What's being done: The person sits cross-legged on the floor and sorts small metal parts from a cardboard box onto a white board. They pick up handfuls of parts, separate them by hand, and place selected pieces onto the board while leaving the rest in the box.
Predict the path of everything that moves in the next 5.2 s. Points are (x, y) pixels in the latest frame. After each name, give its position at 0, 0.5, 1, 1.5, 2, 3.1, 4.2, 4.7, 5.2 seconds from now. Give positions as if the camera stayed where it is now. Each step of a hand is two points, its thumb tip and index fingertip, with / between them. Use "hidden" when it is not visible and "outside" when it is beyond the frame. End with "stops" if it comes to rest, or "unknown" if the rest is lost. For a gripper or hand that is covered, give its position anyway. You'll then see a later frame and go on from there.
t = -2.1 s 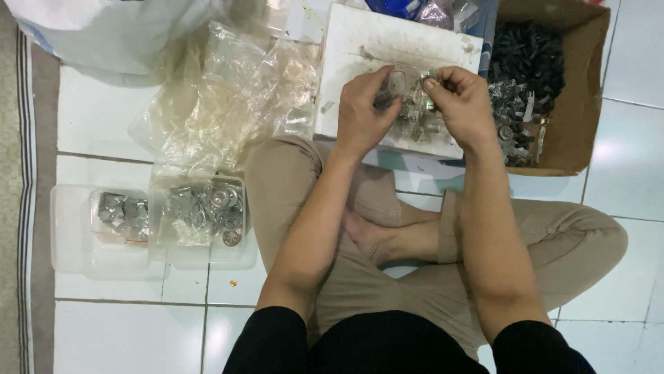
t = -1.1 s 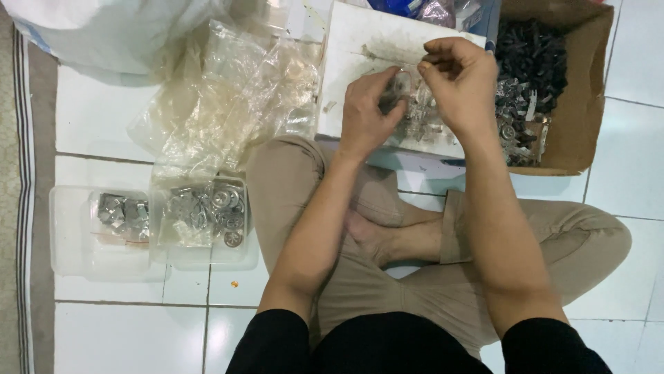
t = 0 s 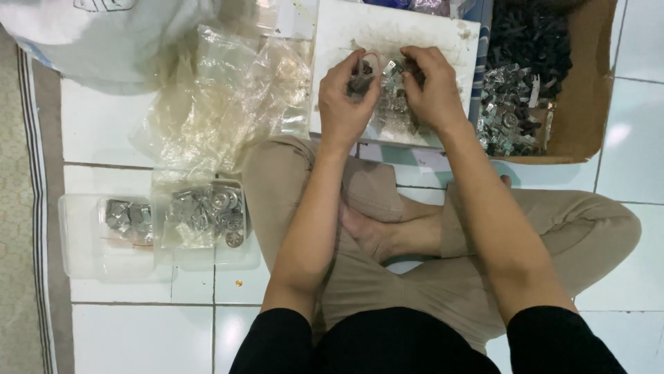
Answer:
small clear zip bag of metal parts: (362, 78) (365, 79) (369, 79) (373, 87) (369, 81) (371, 80) stops
small shiny metal piece: hidden hidden (402, 70) (383, 68) hidden hidden hidden hidden hidden
left hand: (377, 78)/(365, 51) (378, 80)/(366, 52) (381, 84)/(371, 54) (385, 90)/(379, 59) stops
right hand: (405, 77)/(401, 51) (396, 91)/(398, 79) (409, 78)/(407, 76) (387, 65)/(401, 80) (401, 99)/(404, 76) (396, 88)/(401, 89) (415, 98)/(416, 96) (411, 102)/(414, 101) (410, 66)/(409, 63)

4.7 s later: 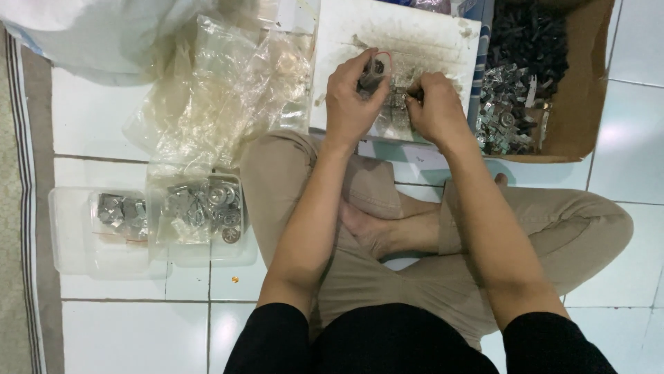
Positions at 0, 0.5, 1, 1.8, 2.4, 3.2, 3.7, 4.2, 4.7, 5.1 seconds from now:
small clear zip bag of metal parts: (373, 74) (377, 76) (379, 76) (369, 76) (371, 74) (382, 82) (406, 105) (395, 97) (381, 103) (382, 102)
left hand: (386, 78)/(376, 49) (388, 83)/(379, 52) (388, 81)/(380, 52) (384, 76)/(373, 48) (384, 78)/(375, 48) (389, 91)/(385, 45) (409, 104)/(407, 95) (378, 92)/(376, 93) (373, 97)/(371, 94) (369, 94)/(370, 93)
right hand: (411, 99)/(414, 98) (412, 62)/(411, 59) (414, 57)/(409, 57) (399, 97)/(395, 73) (402, 81)/(406, 83) (400, 87)/(390, 83) (428, 93)/(417, 85) (392, 118)/(412, 83) (372, 128)/(397, 86) (372, 136)/(388, 89)

